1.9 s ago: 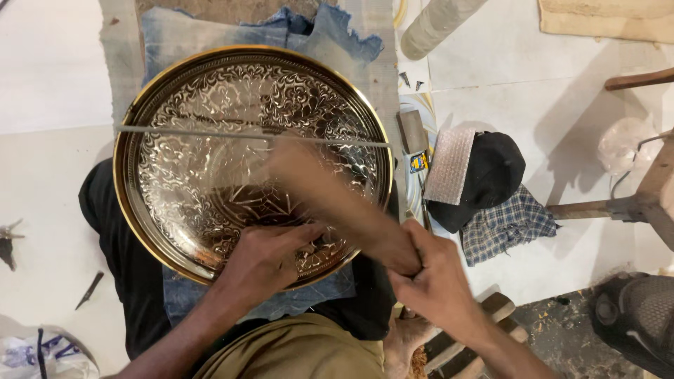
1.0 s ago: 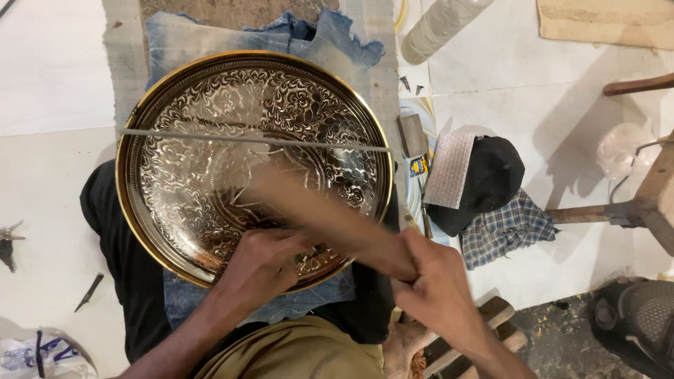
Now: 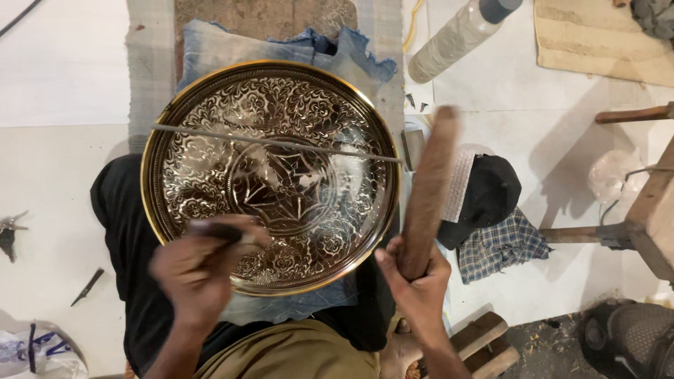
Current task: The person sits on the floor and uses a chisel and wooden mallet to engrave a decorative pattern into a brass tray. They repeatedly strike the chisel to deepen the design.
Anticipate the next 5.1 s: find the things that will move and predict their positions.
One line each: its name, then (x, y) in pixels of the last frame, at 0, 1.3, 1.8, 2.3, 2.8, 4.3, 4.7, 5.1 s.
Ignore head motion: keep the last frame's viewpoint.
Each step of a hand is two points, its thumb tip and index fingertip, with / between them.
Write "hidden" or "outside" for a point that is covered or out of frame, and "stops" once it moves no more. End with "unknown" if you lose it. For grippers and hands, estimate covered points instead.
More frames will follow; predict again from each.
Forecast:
wooden mallet: (429, 192) (440, 224) (417, 209) (405, 225) (283, 243) (214, 247) (225, 256) (197, 247)
small engraving chisel: (223, 232) (69, 237) (82, 252) (254, 264) (260, 267) hidden hidden (268, 271)
engraved brass tray: (272, 178) (276, 196) (270, 192) (260, 193) (234, 202) stops
left hand: (245, 235)/(249, 230) (110, 224)/(84, 215) (125, 233)/(94, 227) (252, 272)/(252, 249) (249, 285)/(252, 258) (263, 286)/(256, 249) (256, 287)/(258, 260) (262, 289)/(258, 265)
right hand: (380, 252)/(393, 245) (360, 263)/(391, 238) (360, 259)/(388, 228) (359, 279)/(375, 265) (344, 285)/(347, 249) (346, 281)/(335, 250) (343, 276)/(326, 245) (328, 278)/(316, 242)

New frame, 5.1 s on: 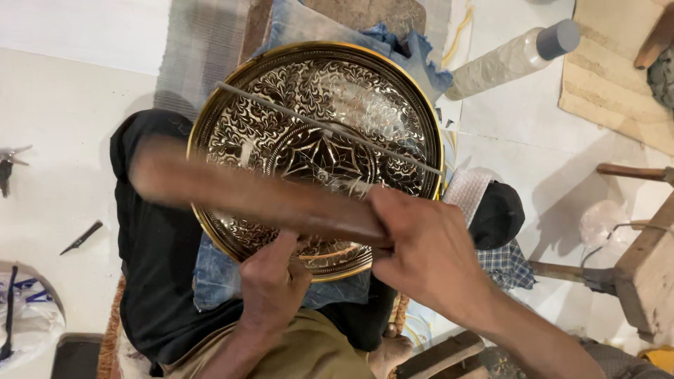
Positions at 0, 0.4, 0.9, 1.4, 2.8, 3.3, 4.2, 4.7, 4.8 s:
wooden mallet: (263, 200) (261, 189) (276, 195) (277, 218) (395, 256) (383, 197) (408, 196) (351, 223) (403, 219)
small engraving chisel: (301, 242) (303, 241) (305, 239) hidden (334, 226) (338, 231) (344, 239) (324, 242) (345, 242)
left hand: (291, 259)/(295, 234) (292, 259)/(297, 228) (291, 257)/(297, 222) (291, 257)/(300, 229) (297, 245)/(334, 212) (306, 241)/(337, 220) (302, 246)/(342, 225) stops
right hand: (382, 253)/(382, 216) (384, 253)/(385, 224) (382, 254)/(379, 218) (384, 252)/(384, 221) (358, 310)/(370, 298) (381, 270)/(398, 250) (403, 275)/(410, 254) (397, 278)/(403, 255) (395, 276)/(405, 250)

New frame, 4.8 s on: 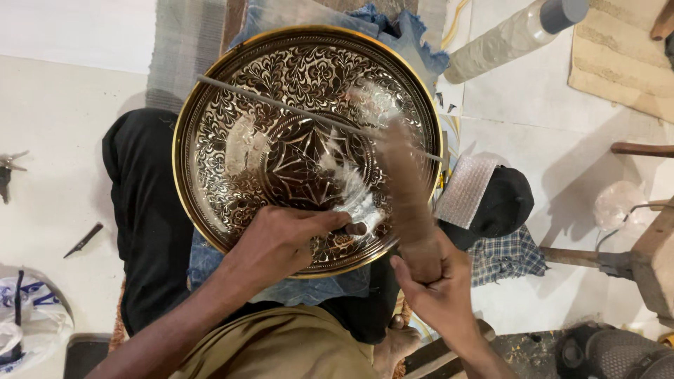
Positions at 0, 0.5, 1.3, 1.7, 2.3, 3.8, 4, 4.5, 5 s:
wooden mallet: (411, 202) (346, 208) (386, 184) (329, 199) (333, 193) (340, 196) (335, 201) (385, 178) (329, 206)
small engraving chisel: (351, 228) (331, 232) (339, 238) (324, 234) (327, 237) (323, 226) (321, 228) (337, 225) (316, 233)
left hand: (305, 239)/(346, 215) (299, 246)/(339, 222) (294, 250)/(333, 225) (294, 254)/(322, 225) (291, 261)/(320, 230) (299, 244)/(328, 215) (299, 244)/(328, 213) (297, 247)/(329, 211) (298, 246)/(325, 217)
right hand: (404, 262)/(413, 234) (399, 266)/(409, 241) (396, 265)/(404, 248) (399, 265)/(403, 231) (391, 269)/(397, 245) (398, 264)/(405, 237) (404, 272)/(407, 238) (402, 262)/(406, 238) (395, 265)/(399, 230)

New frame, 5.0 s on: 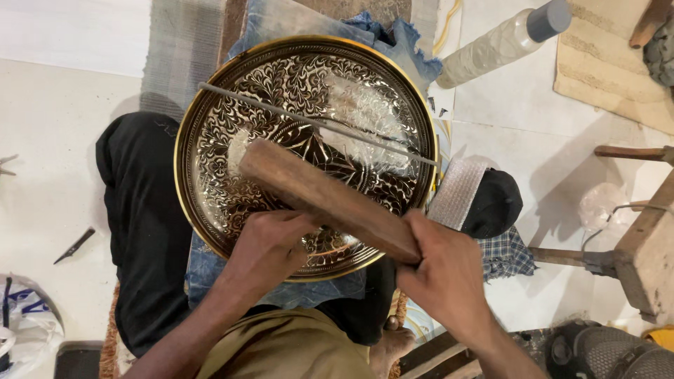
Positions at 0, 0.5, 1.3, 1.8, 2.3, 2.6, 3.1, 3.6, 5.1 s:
wooden mallet: (331, 201) (332, 199) (322, 198) (303, 197) (303, 192) (339, 156) (322, 164) (312, 186) (336, 151)
small engraving chisel: (317, 228) (316, 230) (309, 229) (301, 229) (305, 226) (303, 206) (317, 205) (302, 216) (319, 205)
left hand: (299, 242)/(326, 213) (296, 244)/(324, 218) (295, 243)/(313, 216) (294, 241)/(310, 213) (292, 228)/(308, 214) (285, 220)/(309, 195) (288, 226)/(310, 197) (292, 229)/(313, 195) (286, 229)/(312, 194)
right hand: (396, 259)/(400, 225) (397, 260)/(399, 230) (406, 253)/(406, 221) (405, 254)/(401, 211) (394, 250)/(389, 213) (355, 234)/(367, 212) (371, 229)/(382, 200) (396, 249)/(399, 218) (387, 247)/(396, 214)

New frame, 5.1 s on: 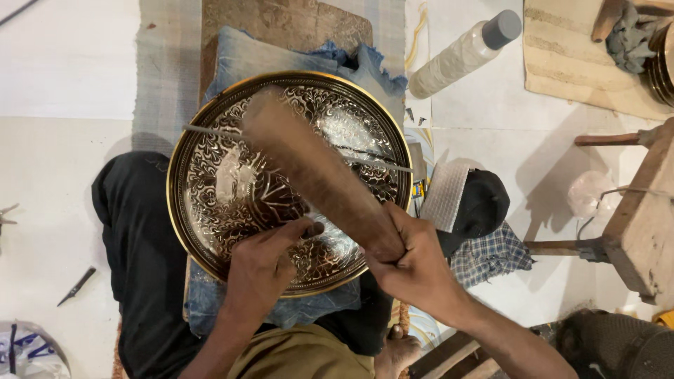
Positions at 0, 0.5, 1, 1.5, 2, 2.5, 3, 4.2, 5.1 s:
wooden mallet: (322, 177) (299, 194) (298, 203) (296, 178) (288, 178) (282, 172) (271, 203) (296, 217) (295, 219)
small engraving chisel: (313, 228) (302, 232) (299, 237) (306, 229) (305, 234) (299, 230) (277, 243) (294, 244) hidden
left hand: (283, 255)/(305, 218) (284, 255)/(302, 229) (285, 255)/(303, 219) (283, 255)/(298, 221) (281, 257)/(296, 220) (284, 255)/(296, 228) (285, 245)/(293, 231) (292, 251)/(306, 218) (285, 256)/(299, 229)
right hand: (380, 263)/(385, 231) (383, 256)/(388, 228) (385, 256)/(386, 221) (376, 242)/(380, 217) (374, 248)/(373, 218) (376, 249)/(379, 216) (366, 249)/(362, 222) (392, 259)/(389, 230) (391, 261)/(387, 227)

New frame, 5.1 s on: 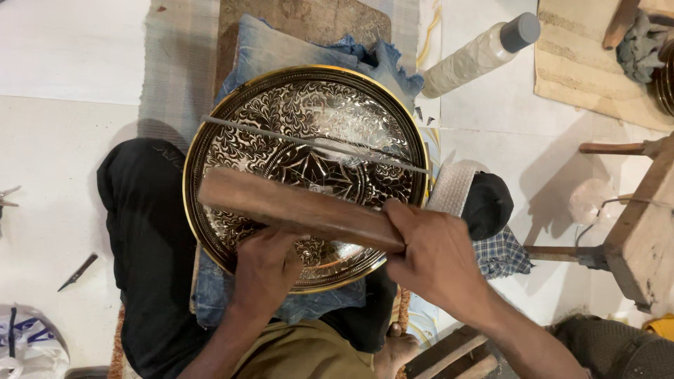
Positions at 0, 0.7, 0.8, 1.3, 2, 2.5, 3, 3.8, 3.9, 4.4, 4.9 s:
wooden mallet: (303, 210) (298, 197) (307, 176) (303, 205) (285, 191) (310, 194) (445, 205) (366, 245) (374, 245) (397, 238) (333, 214)
small engraving chisel: hidden (300, 230) (314, 227) (300, 235) (299, 232) (277, 227) (159, 211) (260, 201) (290, 213) (293, 246) (288, 257)
engraved brass tray: (305, 178) (305, 178) (305, 178) (305, 178) (305, 178) (305, 178) (308, 180) (304, 168) (303, 167) (291, 171) (291, 171)
left hand: (290, 246)/(306, 220) (284, 252)/(300, 222) (284, 252)/(299, 225) (288, 252)/(303, 220) (282, 251)/(298, 215) (276, 236)/(287, 223) (198, 200)/(179, 194) (275, 206)/(282, 199) (291, 236)/(305, 211) (267, 262)/(291, 232) (264, 287)/(288, 244)
right hand: (398, 256)/(395, 221) (392, 259)/(393, 222) (393, 260)/(397, 225) (396, 261)/(396, 225) (386, 254)/(394, 221) (384, 255)/(385, 223) (379, 258)/(411, 236) (339, 277)/(366, 273) (344, 278)/(367, 271) (360, 322)/(370, 287) (367, 288)/(374, 256)

